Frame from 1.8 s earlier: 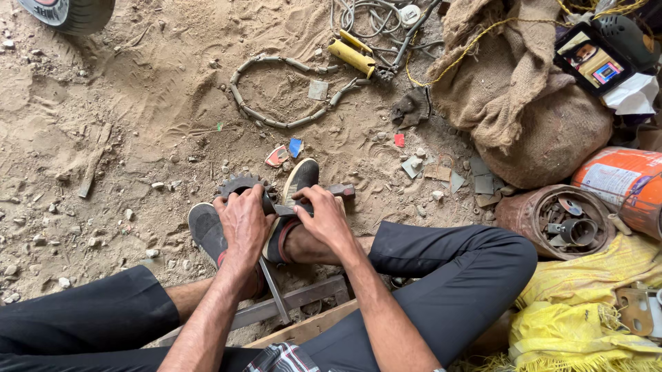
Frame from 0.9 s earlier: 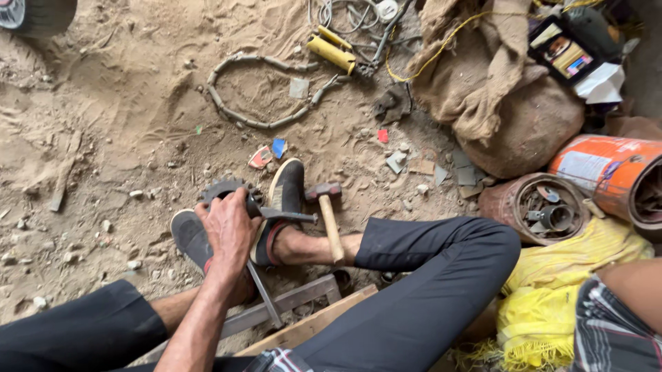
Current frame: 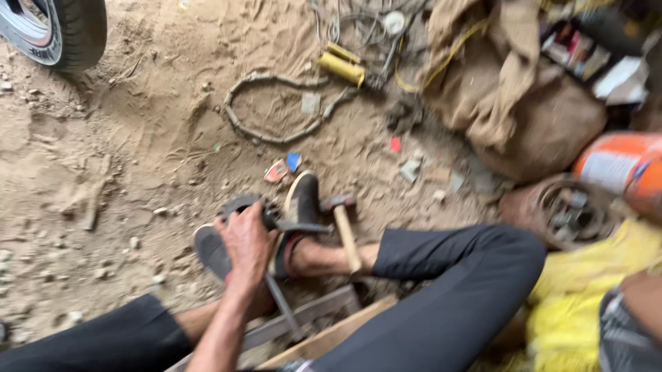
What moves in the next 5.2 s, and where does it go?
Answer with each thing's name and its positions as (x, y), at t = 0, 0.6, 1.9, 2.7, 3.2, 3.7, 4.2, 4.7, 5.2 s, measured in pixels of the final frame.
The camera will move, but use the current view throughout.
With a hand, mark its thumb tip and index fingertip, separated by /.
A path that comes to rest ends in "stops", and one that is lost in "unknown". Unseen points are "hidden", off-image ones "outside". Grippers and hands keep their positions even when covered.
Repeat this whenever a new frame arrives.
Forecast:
right hand: (280, 258)/(280, 262) (286, 258)/(282, 260) (313, 239)/(297, 216) (304, 239)/(296, 215) stops

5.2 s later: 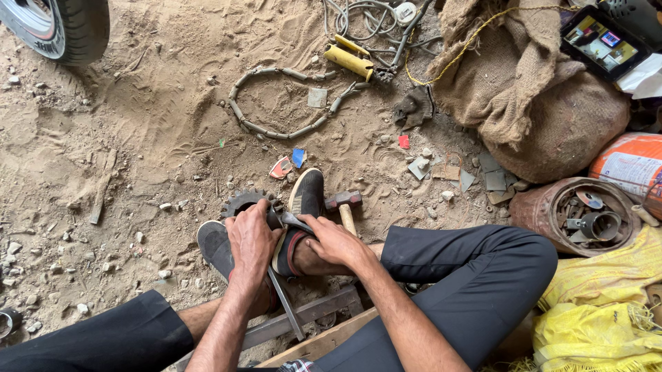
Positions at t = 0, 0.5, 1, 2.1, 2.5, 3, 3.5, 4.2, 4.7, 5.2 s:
short metal pipe sleeve: (273, 218) (273, 218) (276, 220) (268, 215) (270, 223) (272, 222) (269, 219) (264, 217) (266, 221) (255, 217)
steel chisel: (303, 225) (304, 225) (304, 226) (302, 215) (298, 231) (294, 231) (291, 228) (286, 224) stops
left hand: (283, 231)/(268, 209) (283, 231)/(267, 209) (282, 233)/(271, 203) (274, 227)/(256, 204) (277, 234)/(265, 206) (268, 236)/(261, 206) (264, 231)/(257, 200) (269, 231)/(252, 203) (271, 235)/(255, 210) (267, 231)/(252, 206)
right hand: (306, 242)/(300, 215) (306, 242)/(299, 214) (311, 247)/(299, 213) (308, 224)/(300, 210) (301, 239)/(293, 222) (295, 241)/(290, 223) (293, 235)/(290, 210) (297, 237)/(284, 218) (292, 238)/(282, 220) (302, 235)/(282, 217)

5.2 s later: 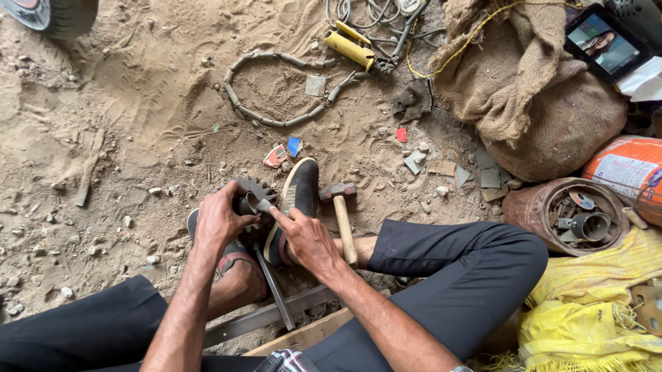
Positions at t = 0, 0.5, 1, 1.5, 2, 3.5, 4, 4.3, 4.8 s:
steel chisel: (275, 214) (282, 211) (274, 214) (278, 208) (274, 217) (292, 212) (284, 224) (284, 223) (280, 216)
right hand: (294, 225)/(274, 205) (291, 222)/(277, 205) (283, 225)/(272, 207) (290, 218)/(281, 200) (289, 230)/(275, 211) (290, 212)/(288, 198) (286, 226)/(283, 215) (284, 226)/(281, 214) (280, 223)/(278, 210)

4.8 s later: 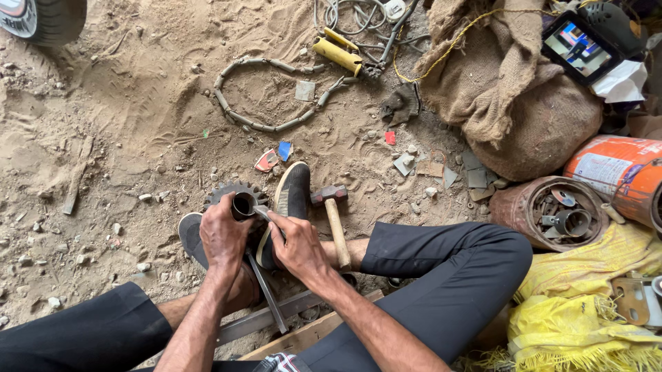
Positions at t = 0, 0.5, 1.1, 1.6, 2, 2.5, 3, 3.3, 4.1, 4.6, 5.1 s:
short metal pipe sleeve: (242, 205) (243, 204) (240, 205) (246, 206) (241, 206) (241, 204) (240, 204) (241, 204) (238, 206) (242, 202) (226, 196)
steel chisel: (272, 219) (273, 217) (275, 214) (265, 214) (281, 215) (267, 208) (279, 221) (279, 221) (272, 219) (282, 214) (285, 216)
left hand: (254, 214)/(231, 196) (252, 213)/(232, 196) (249, 214)/(230, 192) (254, 215)/(239, 195) (247, 218)/(234, 191) (251, 214)/(238, 188) (247, 217)/(233, 187) (252, 214)/(235, 190) (250, 215)/(233, 192) (252, 214)/(237, 188) (248, 194)/(228, 191)
right hand: (272, 226)/(269, 213) (271, 221)/(269, 206) (279, 212)/(276, 198) (268, 218)/(262, 201) (279, 213)/(275, 202) (267, 214)/(262, 196) (281, 227)/(275, 215) (281, 228)/(274, 215) (276, 226)/(267, 213) (283, 219)/(278, 207) (298, 240)/(292, 208)

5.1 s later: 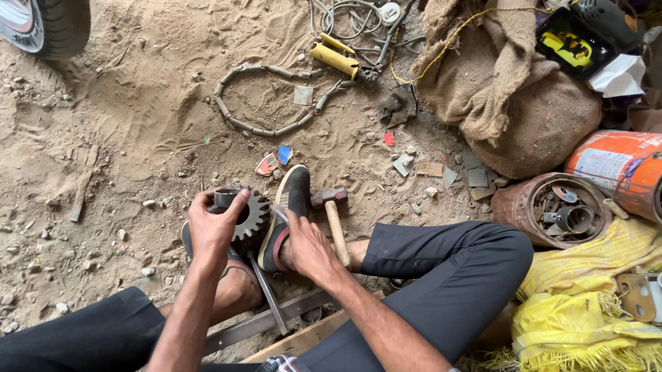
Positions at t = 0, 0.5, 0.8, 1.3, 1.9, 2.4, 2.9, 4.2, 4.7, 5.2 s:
short metal pipe sleeve: (227, 198) (252, 211) (259, 208) (263, 207) (264, 201) (265, 200) (265, 197) (266, 199) stops
steel chisel: (284, 217) (283, 242) stops
left hand: (248, 195)/(229, 194) (256, 196)/(262, 207) (250, 195)/(264, 214) (259, 194)/(271, 209) (268, 198)/(271, 186) (274, 200)/(261, 183) (269, 196)/(268, 182) (261, 192)/(267, 186) (255, 191)/(268, 198) (258, 192)/(270, 189)
right hand: (299, 241)/(292, 209) (285, 220)/(282, 195) (265, 222)/(266, 213) (271, 213)/(267, 209) (275, 208)/(271, 209) (277, 206)/(272, 202) (280, 201)/(272, 202) (272, 212)/(275, 203) (273, 215)/(273, 208) (275, 216)/(275, 211)

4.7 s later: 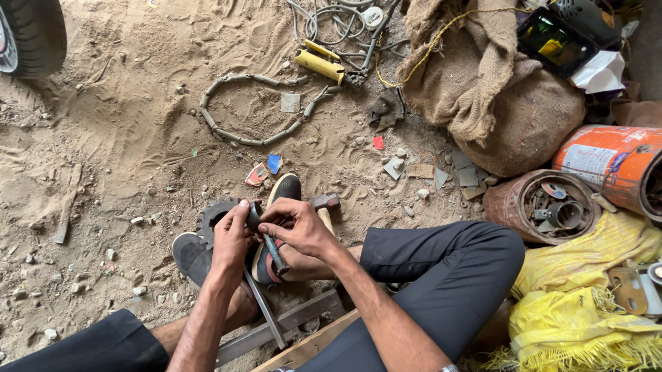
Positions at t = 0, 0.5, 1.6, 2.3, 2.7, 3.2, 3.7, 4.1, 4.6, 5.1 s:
left hand: (243, 204)/(256, 211) (245, 205)/(258, 201) (235, 203)/(254, 215) (249, 209)/(263, 213) (248, 207)/(262, 214) (250, 210)/(264, 223) (246, 208)/(257, 216) (250, 208)/(260, 209) stops

